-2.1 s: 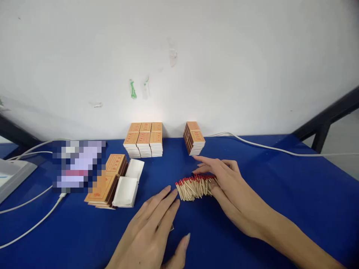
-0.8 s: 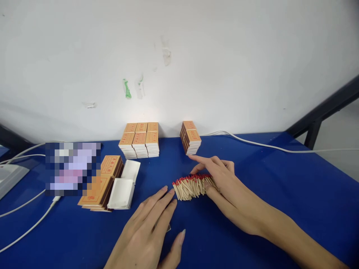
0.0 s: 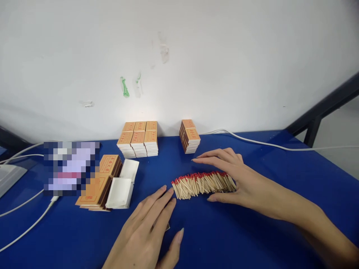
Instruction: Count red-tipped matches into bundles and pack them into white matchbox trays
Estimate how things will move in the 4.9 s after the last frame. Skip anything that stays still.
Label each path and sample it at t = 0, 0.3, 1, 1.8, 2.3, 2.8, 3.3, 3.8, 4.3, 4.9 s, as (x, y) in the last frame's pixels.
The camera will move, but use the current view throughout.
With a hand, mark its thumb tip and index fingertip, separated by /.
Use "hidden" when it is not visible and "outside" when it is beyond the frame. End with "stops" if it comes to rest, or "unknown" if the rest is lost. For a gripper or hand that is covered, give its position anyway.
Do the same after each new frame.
left hand: (173, 225)/(179, 200) (174, 226)/(179, 201) (174, 226)/(178, 201) (174, 225)/(179, 200) (175, 226)/(179, 201) (175, 225)/(179, 199) (174, 226)/(178, 200) (174, 226)/(177, 202) (168, 228)/(177, 203) (173, 236)/(181, 240)
right hand: (206, 197)/(193, 160) (202, 193)/(190, 164) (200, 196)/(188, 171) (197, 196)/(188, 170) (198, 193)/(189, 170) (197, 193)/(188, 170) (199, 192)/(189, 168) (199, 189)/(190, 168) stops

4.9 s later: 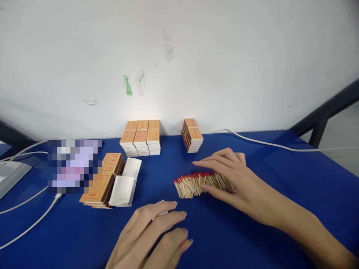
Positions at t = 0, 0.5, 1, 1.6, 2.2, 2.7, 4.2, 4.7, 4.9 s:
left hand: (176, 234)/(183, 238) (169, 229)/(175, 244) (174, 229)/(177, 242) (179, 247)/(198, 242) (182, 245)/(196, 233) outside/(197, 234) (167, 256)/(187, 234) (159, 236)/(163, 224) (162, 236)/(160, 237)
right hand: (202, 187)/(192, 168) (203, 186)/(193, 168) (203, 187)/(194, 169) (204, 182)/(195, 168) (207, 179)/(198, 164) (207, 179)/(198, 165) (209, 176)/(199, 169) stops

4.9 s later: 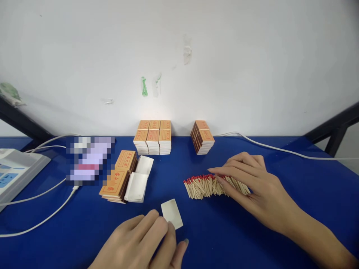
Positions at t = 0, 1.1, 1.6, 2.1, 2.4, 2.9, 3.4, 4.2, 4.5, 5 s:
left hand: (175, 232)/(173, 233) (186, 234)/(188, 212) (188, 234)/(190, 211) (188, 241)/(188, 216) (188, 234)/(189, 213) (186, 234)/(188, 209) (186, 232)/(187, 208) (179, 226)/(184, 209) (177, 225)/(181, 206) (181, 226)/(182, 203)
right hand: (220, 178)/(211, 172) (219, 184)/(207, 179) (206, 200)/(189, 185) (210, 193)/(197, 183) (213, 190)/(199, 182) (210, 198)/(192, 180) (212, 196)/(196, 182) (219, 190)/(201, 180) (211, 202)/(194, 188) (201, 212)/(195, 216)

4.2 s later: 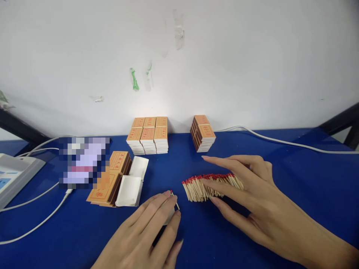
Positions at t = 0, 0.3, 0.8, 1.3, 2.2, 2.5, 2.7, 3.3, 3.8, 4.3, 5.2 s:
small bundle of red-tipped matches: (175, 201) (175, 201) (175, 201) (176, 193) (184, 191) (185, 191) (184, 190) (185, 191) (185, 190) (184, 190) (178, 194)
left hand: (175, 235)/(181, 214) (174, 233)/(178, 211) (178, 234)/(179, 208) (186, 242)/(183, 207) (195, 248)/(189, 202) (196, 247)/(190, 200) (196, 244)/(190, 197) (195, 242)/(191, 200) (195, 242)/(191, 198) (195, 242)/(189, 200) (183, 232)/(181, 200)
right hand: (220, 193)/(199, 182) (212, 207)/(192, 191) (199, 220)/(193, 223) (205, 211)/(195, 214) (211, 209)/(200, 211) (213, 208)/(198, 210) (214, 209)/(198, 211) (212, 207)/(198, 211) (215, 207)/(200, 209) (216, 206)/(203, 212) (190, 217)/(188, 221)

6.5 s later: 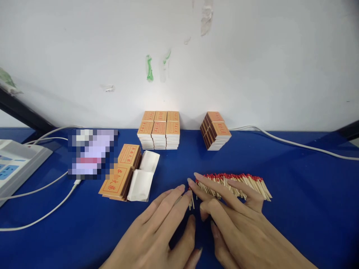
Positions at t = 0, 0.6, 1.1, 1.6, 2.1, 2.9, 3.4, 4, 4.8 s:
left hand: (192, 236)/(195, 216) (192, 238)/(193, 210) (192, 236)/(190, 202) (196, 236)/(189, 199) (194, 234)/(190, 199) (194, 235)/(190, 201) (195, 234)/(189, 199) (199, 242)/(195, 203) (201, 247)/(201, 201)
right hand: (209, 218)/(195, 206) (214, 217)/(199, 216) (217, 221)/(199, 210) (226, 216)/(204, 205) (219, 220)/(200, 208) (224, 218)/(201, 209) (228, 230)/(204, 209) (225, 231)/(201, 199) (225, 229)/(201, 200)

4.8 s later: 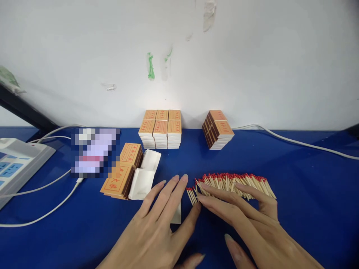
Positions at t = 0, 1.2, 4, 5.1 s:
small bundle of red-tipped matches: (192, 197) (189, 198) (187, 203) (185, 203)
left hand: (203, 248)/(203, 201) (196, 237)/(194, 202) (193, 237)/(197, 205) (184, 227)/(181, 201)
right hand: (227, 230)/(202, 200) (229, 232)/(203, 203) (202, 238)/(191, 206) (202, 245)/(179, 223)

